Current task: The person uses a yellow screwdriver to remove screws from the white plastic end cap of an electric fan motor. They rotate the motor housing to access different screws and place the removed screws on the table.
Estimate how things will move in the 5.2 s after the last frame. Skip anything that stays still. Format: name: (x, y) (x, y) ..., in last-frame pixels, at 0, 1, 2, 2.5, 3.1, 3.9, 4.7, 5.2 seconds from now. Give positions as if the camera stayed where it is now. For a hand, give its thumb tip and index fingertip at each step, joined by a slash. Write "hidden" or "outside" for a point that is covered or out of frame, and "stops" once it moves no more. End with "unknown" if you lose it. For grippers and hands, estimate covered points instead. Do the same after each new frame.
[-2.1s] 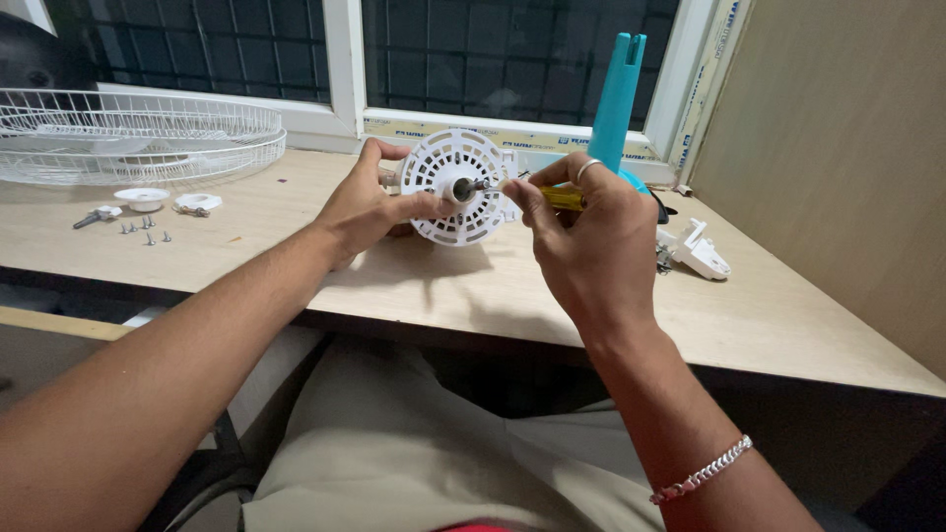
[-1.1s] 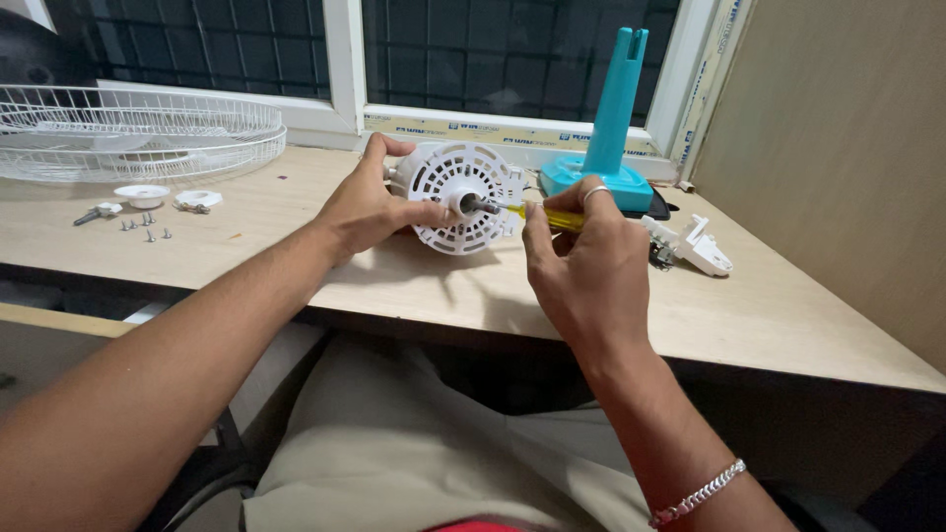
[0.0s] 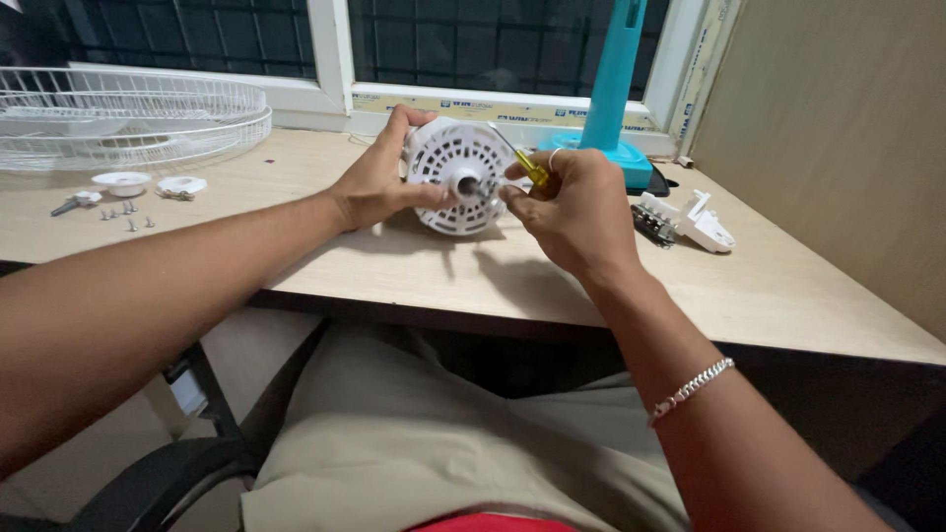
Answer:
white fan motor with vented end cap: (460, 176) (451, 147) (450, 144) (450, 144) (457, 143) (440, 192) (419, 184) (417, 153)
yellow screwdriver: (531, 168) (500, 127) (555, 127) (581, 126) (548, 69) (521, 96) (526, 127) (497, 86)
left hand: (446, 204)/(430, 129) (434, 170)/(417, 125) (430, 170)/(413, 123) (436, 173)/(413, 123) (472, 193)/(440, 146) (437, 84)/(444, 57) (391, 103)/(395, 108) (380, 54)/(387, 60)
right hand: (503, 192)/(515, 171) (483, 143)/(492, 129) (567, 138)/(560, 148) (559, 126)/(534, 144) (530, 75)/(521, 93) (497, 98)/(480, 122) (493, 130)/(481, 148) (471, 92)/(460, 110)

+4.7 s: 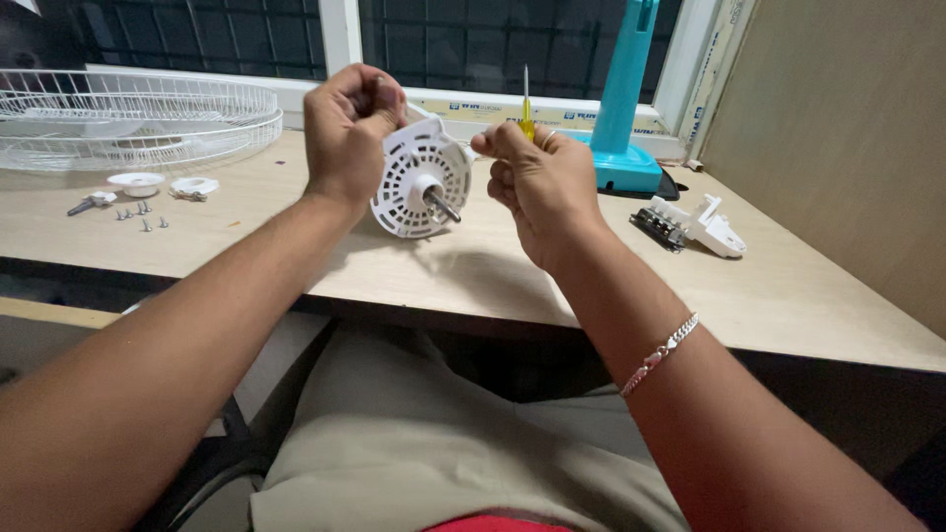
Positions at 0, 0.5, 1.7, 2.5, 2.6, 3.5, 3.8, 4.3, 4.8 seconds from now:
white fan motor with vented end cap: (420, 180) (419, 149) (419, 157) (422, 159) (423, 158) (423, 161) (424, 160) (425, 162) (430, 167)
yellow screwdriver: (526, 124) (498, 83) (454, 98) (446, 96) (446, 95) (446, 99) (450, 96) (487, 83) (520, 142)
small metal screw: hidden (452, 103) (421, 122) (423, 122) (424, 122) hidden hidden (422, 130) (433, 141)
left hand: (393, 100)/(397, 105) (382, 51)/(389, 57) (404, 39)/(409, 48) (394, 72)/(413, 51) (396, 67)/(415, 49) (400, 71)/(417, 50) (400, 74)/(417, 50) (409, 48)/(414, 54) (417, 53)/(424, 57)
right hand: (494, 126)/(481, 144) (471, 89)/(461, 106) (431, 126)/(428, 119) (426, 123)/(437, 119) (426, 124)/(439, 114) (422, 128)/(436, 121) (426, 125)/(446, 120) (451, 105)/(473, 98) (485, 136)/(499, 129)

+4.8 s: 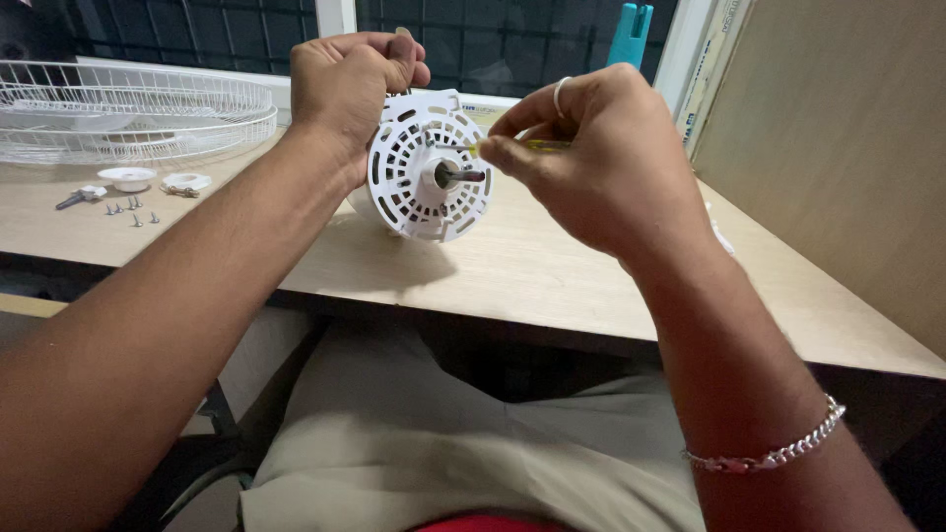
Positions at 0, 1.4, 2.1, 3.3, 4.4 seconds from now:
left hand: (416, 53)/(424, 57) (420, 68)/(436, 61) (425, 67)/(441, 63) (424, 73)/(443, 61) (427, 56)/(440, 57)
right hand: (485, 139)/(499, 132) (472, 122)/(507, 125) (462, 140)/(517, 128) (460, 148)/(522, 139) (467, 132)/(506, 133)

